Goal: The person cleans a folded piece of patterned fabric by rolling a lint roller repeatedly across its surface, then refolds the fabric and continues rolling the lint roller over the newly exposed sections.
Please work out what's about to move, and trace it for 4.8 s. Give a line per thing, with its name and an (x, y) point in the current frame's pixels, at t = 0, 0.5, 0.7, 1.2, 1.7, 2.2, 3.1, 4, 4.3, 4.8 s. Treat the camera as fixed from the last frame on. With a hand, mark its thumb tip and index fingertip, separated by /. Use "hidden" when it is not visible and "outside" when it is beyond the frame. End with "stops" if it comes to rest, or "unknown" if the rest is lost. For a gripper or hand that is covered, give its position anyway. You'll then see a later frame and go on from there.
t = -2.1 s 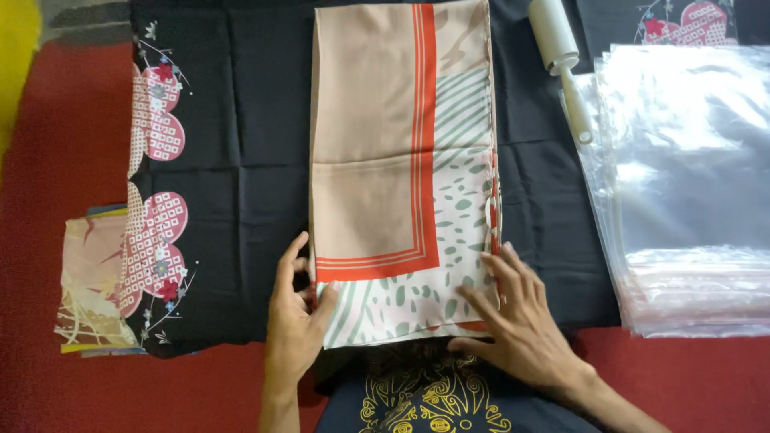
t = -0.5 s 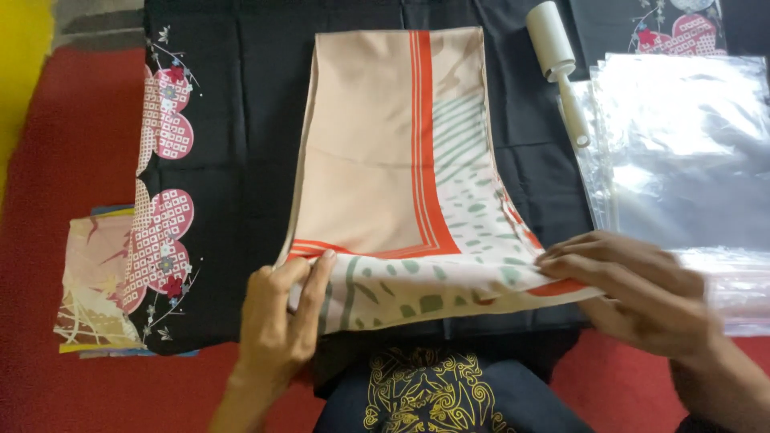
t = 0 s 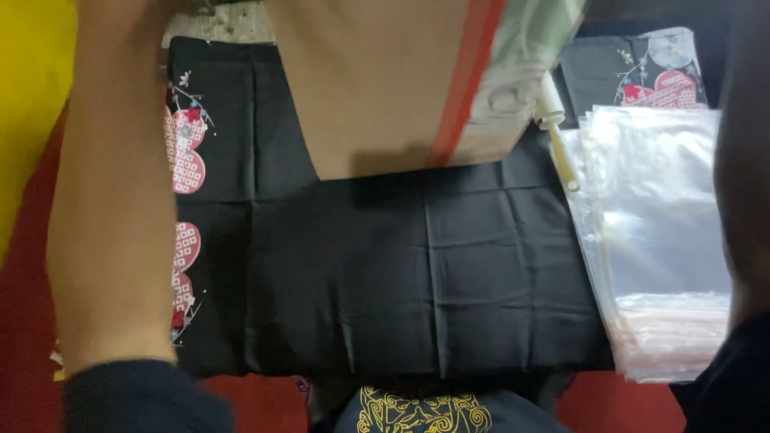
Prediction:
beige scarf with orange stripe and green pattern: (421, 165) (422, 125) (422, 110) (424, 166) (422, 171) (420, 151) (422, 140) stops

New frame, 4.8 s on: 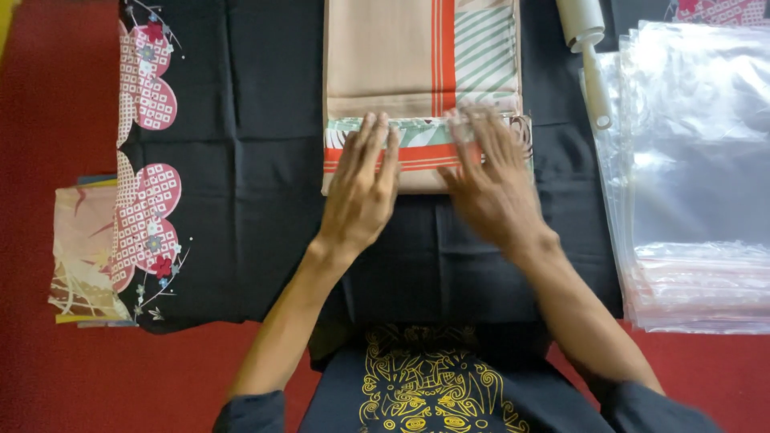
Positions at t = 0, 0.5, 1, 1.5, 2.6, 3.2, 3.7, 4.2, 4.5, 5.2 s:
white lint roller: (586, 37) (586, 37) (584, 38) (600, 23) (475, 154) (492, 152) (438, 181) (582, 148) (524, 148) (470, 122)
left hand: (397, 166)/(395, 131) (390, 173)/(365, 124) (354, 168)/(340, 124) (335, 136)/(329, 120) (377, 177)/(362, 133) (380, 181)/(366, 135) (377, 182)/(363, 133) (379, 178)/(361, 131) (378, 181)/(360, 140) (448, 251)/(428, 202)
right hand: (446, 170)/(448, 123) (466, 171)/(483, 121) (584, 70)/(613, 61) (604, 51)/(603, 60) (479, 195)/(491, 193) (495, 197)/(502, 192) (450, 225)/(458, 218) (571, 195)/(578, 185) (540, 188)/(543, 178) (501, 158)/(503, 149)

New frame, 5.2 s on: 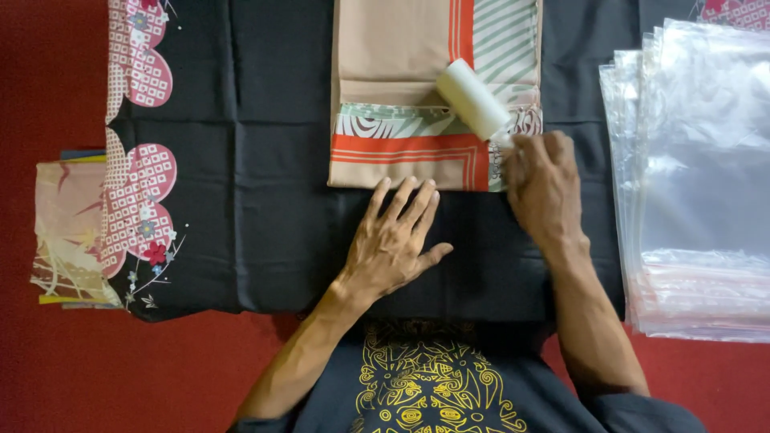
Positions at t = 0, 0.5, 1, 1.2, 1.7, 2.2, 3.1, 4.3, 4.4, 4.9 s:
white lint roller: (486, 113) (478, 60) (496, 4) outside (459, 38) outside (438, 8) (478, 6) outside (418, 31)
left hand: (455, 247)/(435, 195) (473, 227)/(467, 152) (468, 230)/(464, 151) (467, 227)/(464, 150) (465, 223)/(453, 144) (462, 220)/(450, 144) (465, 231)/(459, 151) (418, 188)/(400, 131) (417, 188)/(400, 129) (410, 189)/(390, 132)
right hand: (513, 153)/(516, 144) (517, 82)/(519, 74) (531, 27)/(531, 19) outside (503, 47)/(501, 37) outside (471, 29)/(468, 22) (511, 18)/(512, 10) outside (453, 29)/(446, 20)

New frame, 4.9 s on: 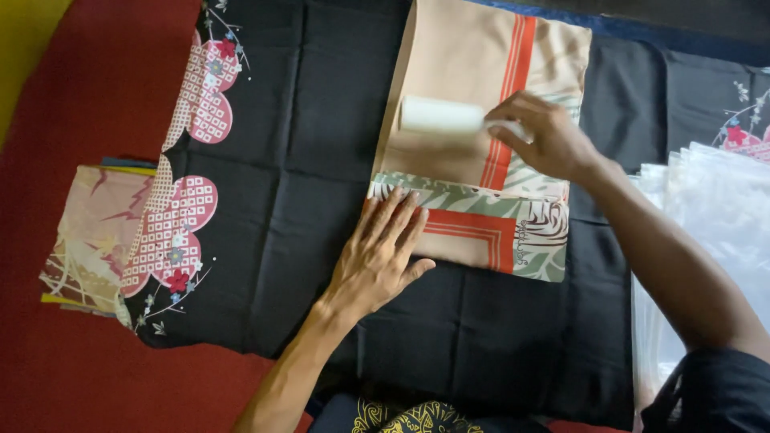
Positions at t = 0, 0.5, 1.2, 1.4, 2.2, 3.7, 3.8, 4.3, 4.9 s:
white lint roller: (463, 118) (470, 158) (482, 224) (452, 195) (497, 230) (528, 274) (567, 277) (469, 250) (624, 260)
left hand: (435, 263)/(425, 207) (435, 266)/(427, 209) (404, 200)/(408, 187) (416, 210)/(411, 192) (401, 218)/(408, 184) (399, 242)/(408, 185) (398, 243)/(407, 186) (416, 249)/(421, 188) (406, 206)/(416, 160)
right hand: (496, 123)/(491, 113) (507, 11)/(515, 26) (491, 252)/(491, 246) (462, 223)/(466, 215) (491, 258)/(498, 261) (518, 300)/(526, 306) (553, 303)/(558, 311) (469, 279)/(476, 280) (596, 282)/(601, 291)

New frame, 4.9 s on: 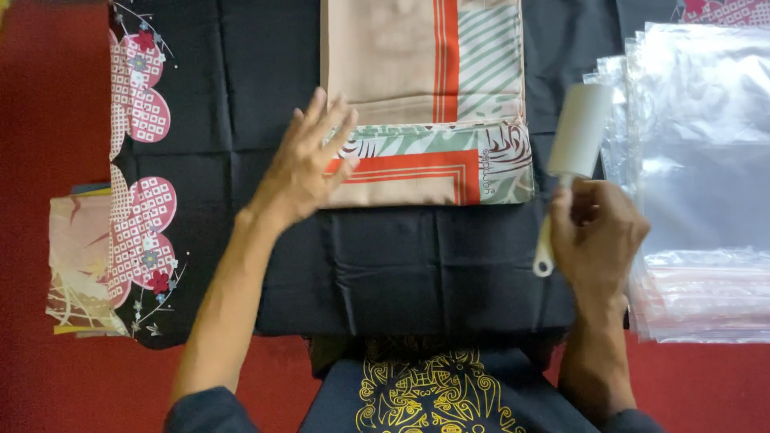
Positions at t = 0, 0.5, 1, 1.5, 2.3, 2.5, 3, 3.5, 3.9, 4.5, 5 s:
beige scarf with orange stripe and green pattern: (423, 90) (423, 90) (423, 90) (423, 90) (423, 90) (423, 90) (422, 92) (423, 80) (416, 139) (412, 118) (412, 115)
white lint roller: (573, 156) (362, 220) (405, 182) (556, 161) (536, 195) (614, 184) (597, 188) (570, 174) stops
left hand: (356, 158)/(356, 109) (349, 133)/(335, 75) (337, 141)/(334, 105) (360, 173)/(352, 127) (382, 186)/(374, 133) (390, 222)/(385, 150) (367, 191)/(363, 194) (354, 204)/(354, 185) (327, 275)/(326, 271) (307, 55)/(317, 44) (318, 51)/(319, 39)
right hand: (555, 188)/(563, 196) (372, 251)/(384, 248) (416, 213)/(420, 210) (549, 192)/(553, 195) (534, 228)/(541, 234) (599, 211)/(606, 216) (569, 205)/(597, 203) (503, 194)/(504, 181) (513, 282)/(504, 263) (503, 53)/(501, 49) (496, 50)/(498, 28)

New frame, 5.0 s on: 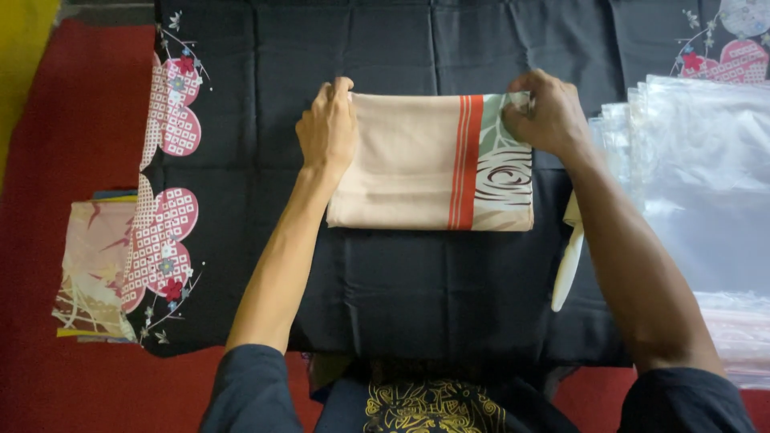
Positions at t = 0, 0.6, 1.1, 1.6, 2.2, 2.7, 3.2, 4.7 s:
beige scarf with orange stripe and green pattern: (433, 161) (432, 180) stops
white lint roller: (574, 220) (574, 220) (587, 234) (406, 240) (563, 207) (439, 191) (548, 145) (548, 191)
left hand: (347, 97)/(349, 86) (438, 176)/(437, 128) (390, 194)/(395, 146) (363, 213)/(361, 161) (364, 212)/(359, 156) (378, 185)/(375, 132) (380, 172)/(382, 120) (398, 172)/(402, 124)
right hand: (515, 105)/(517, 85) (569, 267)/(579, 297) (572, 264)/(572, 262) (416, 261)/(424, 258) (551, 226)/(556, 240) (442, 215)/(458, 222) (533, 174)/(547, 199) (534, 212)/(543, 230)

